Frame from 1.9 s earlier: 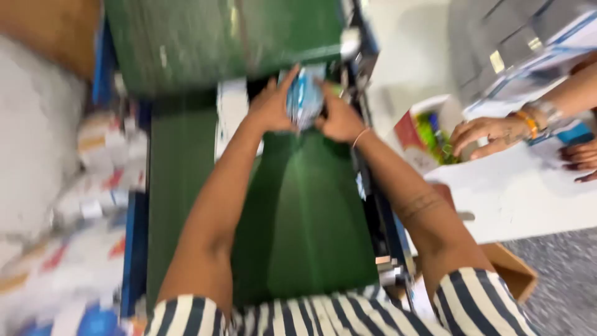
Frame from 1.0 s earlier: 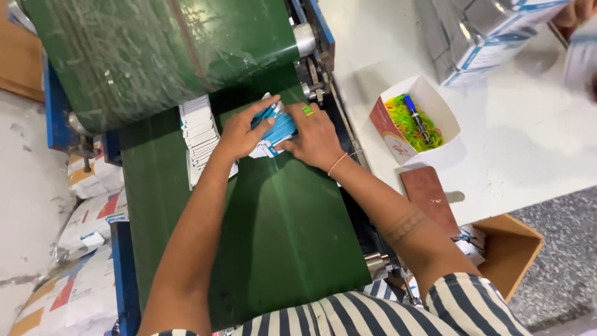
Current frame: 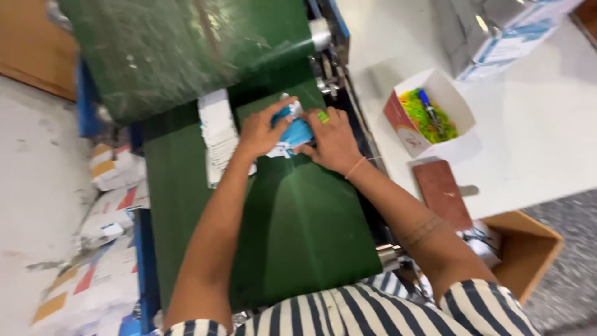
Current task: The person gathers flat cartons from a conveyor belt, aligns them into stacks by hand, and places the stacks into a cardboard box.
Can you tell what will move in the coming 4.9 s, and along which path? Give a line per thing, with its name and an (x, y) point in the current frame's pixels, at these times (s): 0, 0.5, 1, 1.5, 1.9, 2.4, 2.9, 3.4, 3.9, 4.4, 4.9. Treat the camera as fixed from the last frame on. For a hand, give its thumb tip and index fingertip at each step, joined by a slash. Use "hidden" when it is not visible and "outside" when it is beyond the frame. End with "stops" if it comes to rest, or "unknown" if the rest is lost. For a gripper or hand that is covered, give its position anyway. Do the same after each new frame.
stack of blue and white flat cartons: (292, 131) (294, 144) (292, 143) (291, 143) (300, 145) (297, 150) (300, 151) (301, 153) (305, 156) (306, 160) (303, 168)
left hand: (290, 120)/(291, 99) (274, 125)/(278, 108) (292, 126)/(298, 109) (290, 140)/(302, 110) (298, 143)/(297, 111) (294, 144)/(304, 123) (291, 146)/(294, 128) (292, 147)/(293, 129) (294, 147)/(292, 131) (297, 152)/(293, 138) (300, 159)/(298, 146)
right hand: (297, 154)/(305, 117) (295, 168)/(296, 133) (302, 166)/(293, 141) (301, 174)/(287, 150) (304, 170)/(302, 133) (306, 175)/(305, 139) (304, 178)/(304, 143) (306, 181)/(307, 144) (304, 183)/(316, 143) (304, 188)/(311, 147) (308, 193)/(301, 162)

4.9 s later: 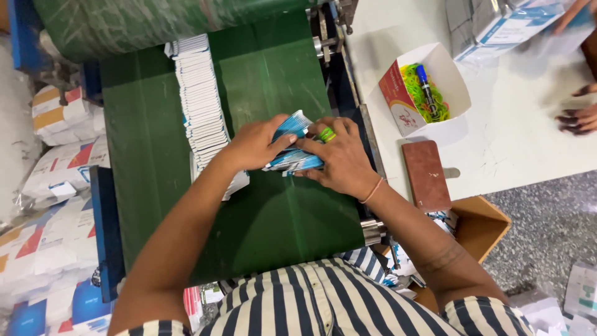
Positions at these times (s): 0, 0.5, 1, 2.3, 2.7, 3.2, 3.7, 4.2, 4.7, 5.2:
stack of blue and white flat cartons: (295, 147) (295, 161) (291, 155) (276, 184) (471, 115) (548, 67) (502, 108) (435, 167) hidden hidden
stack of blue and white flat cartons: (202, 114) (202, 114) (202, 114) (202, 114) (202, 114) (202, 114) (202, 114) (202, 114) (147, 206) (161, 222)
left hand: (291, 136)/(288, 119) (295, 136)/(296, 133) (291, 163)/(289, 135) (306, 189)/(291, 133) (244, 203)/(185, 181) (251, 199)/(198, 172) (243, 200)/(176, 174) (224, 227)/(166, 200) (197, 214)/(183, 207) (213, 207)/(193, 185)
right hand: (300, 176)/(295, 143) (299, 180)/(297, 138) (297, 183)/(287, 130) (307, 195)/(303, 150) (477, 130)/(483, 125) (519, 87)/(556, 80) (503, 110)/(555, 95) (229, 213)/(229, 197) (196, 164)/(187, 131) (209, 199)/(200, 173)

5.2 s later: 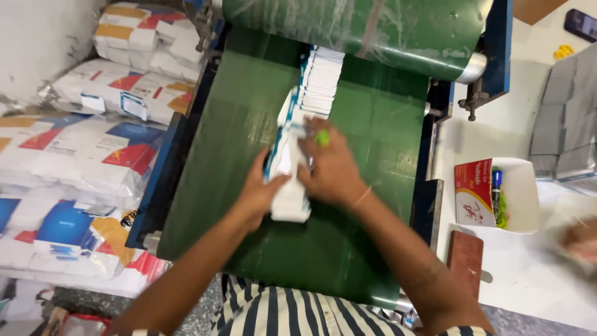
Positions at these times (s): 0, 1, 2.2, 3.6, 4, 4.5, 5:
stack of blue and white flat cartons: (288, 168) (396, 70) (389, 67) (387, 113) (383, 118) (381, 123) (376, 130)
left hand: (289, 176)/(272, 149) (419, 75)/(402, 34) (408, 79)/(399, 38) (391, 104)/(406, 83) (386, 105)/(399, 87) (385, 111)/(401, 90) (382, 124)/(400, 94)
right hand: (300, 167)/(302, 140) (416, 91)/(420, 80) (413, 88)/(418, 83) (388, 134)/(422, 96) (385, 140)/(415, 109) (383, 149)/(398, 119) (379, 154)/(400, 124)

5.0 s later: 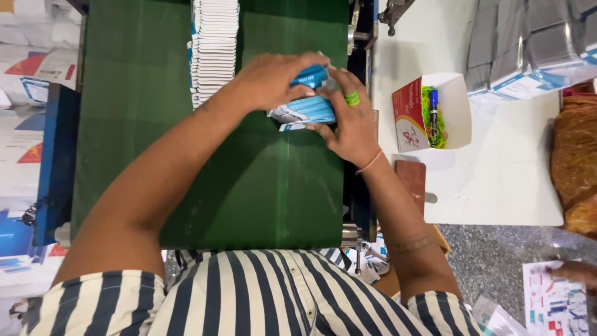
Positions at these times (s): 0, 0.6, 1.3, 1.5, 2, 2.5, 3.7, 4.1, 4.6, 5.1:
stack of blue and white flat cartons: (308, 98) (308, 102) (312, 111) (316, 113) (317, 121) (315, 125) (313, 133) (313, 134) (312, 135) (311, 140)
left hand: (309, 91)/(322, 54) (304, 81)/(306, 78) (302, 83)/(299, 91) (301, 86)/(299, 94) (304, 86)/(298, 99) (313, 94)/(304, 112) (302, 111)/(304, 117) (302, 113)/(294, 118) (301, 111)/(295, 116) (302, 123)/(298, 120)
right hand: (305, 126)/(320, 89) (303, 130)/(322, 88) (311, 143)/(323, 81) (312, 146)/(327, 79) (322, 153)/(327, 97) (319, 157)/(318, 99) (322, 164)/(320, 105) (317, 164)/(323, 107) (318, 166)/(322, 109) (318, 167)/(330, 110)

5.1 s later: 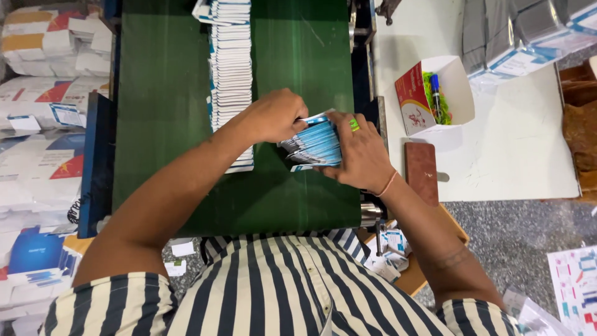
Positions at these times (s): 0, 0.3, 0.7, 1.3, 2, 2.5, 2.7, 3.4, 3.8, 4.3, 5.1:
stack of blue and white flat cartons: (312, 143) (314, 143) (315, 149) (316, 148) (313, 155) (327, 160) (337, 143) (332, 145) (325, 147) (343, 231) (329, 211)
left hand: (303, 127)/(298, 124) (307, 126)/(299, 127) (311, 122)/(293, 134) (305, 126)/(305, 124) (291, 140)/(290, 143) (320, 185)/(314, 130) (329, 174)/(328, 108) (321, 168)/(324, 112) (317, 169)/(323, 113) (309, 210)/(315, 212) (226, 167)/(241, 165)
right hand: (320, 169)/(330, 113) (318, 170)/(330, 117) (320, 177)/(320, 125) (314, 173)/(320, 121) (318, 180)/(321, 133) (326, 193)/(326, 130) (337, 152)/(343, 105) (320, 173)/(331, 115) (326, 174)/(329, 122) (358, 284)/(309, 237) (351, 245)/(325, 183)

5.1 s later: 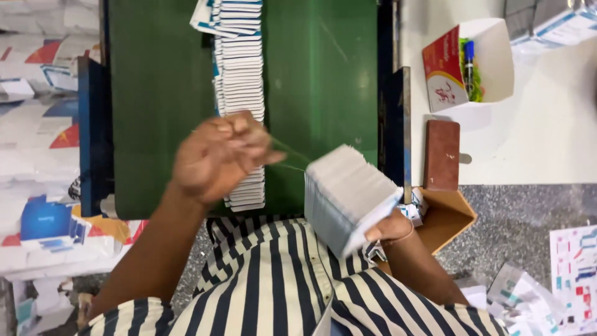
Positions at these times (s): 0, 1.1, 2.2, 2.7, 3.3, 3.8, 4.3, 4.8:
stack of blue and white flat cartons: (350, 198) (331, 160) (521, 125) (518, 162) (523, 150) stops
stack of blue and white flat cartons: (240, 103) (240, 103) (240, 103) (240, 103) (240, 103) (224, 157) (222, 190) outside
left hand: (244, 145)/(262, 145) (322, 193)/(326, 183) (231, 190)/(231, 174) (238, 196)/(214, 170) (240, 193)/(210, 167) (231, 141)/(225, 135) (232, 206)/(197, 167) (339, 14)/outside
right hand: (369, 234)/(344, 164) (336, 176)/(331, 145) (516, 142)/(510, 134) (505, 155)/(509, 161) (357, 108)/(362, 80) (250, 135)/(248, 107) (241, 204)/(240, 172) outside

